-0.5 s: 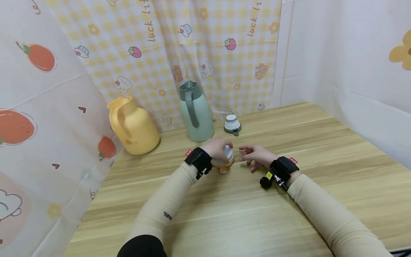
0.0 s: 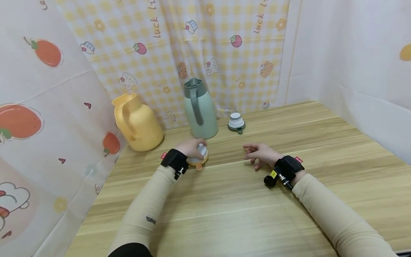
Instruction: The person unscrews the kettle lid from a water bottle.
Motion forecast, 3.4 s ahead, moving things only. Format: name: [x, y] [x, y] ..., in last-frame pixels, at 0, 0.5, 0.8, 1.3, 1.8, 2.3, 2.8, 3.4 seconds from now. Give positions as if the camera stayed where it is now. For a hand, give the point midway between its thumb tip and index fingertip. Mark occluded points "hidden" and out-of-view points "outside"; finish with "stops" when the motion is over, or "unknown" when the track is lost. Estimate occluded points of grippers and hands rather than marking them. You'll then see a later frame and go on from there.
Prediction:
white and yellow kettle lid: [199, 154] [181, 149] [182, 149] [182, 150] [181, 148] [180, 136] [180, 132] [180, 132]
left hand: [203, 152] [183, 146] [183, 147] [179, 143] [176, 141] [174, 133] [176, 128] [175, 125]

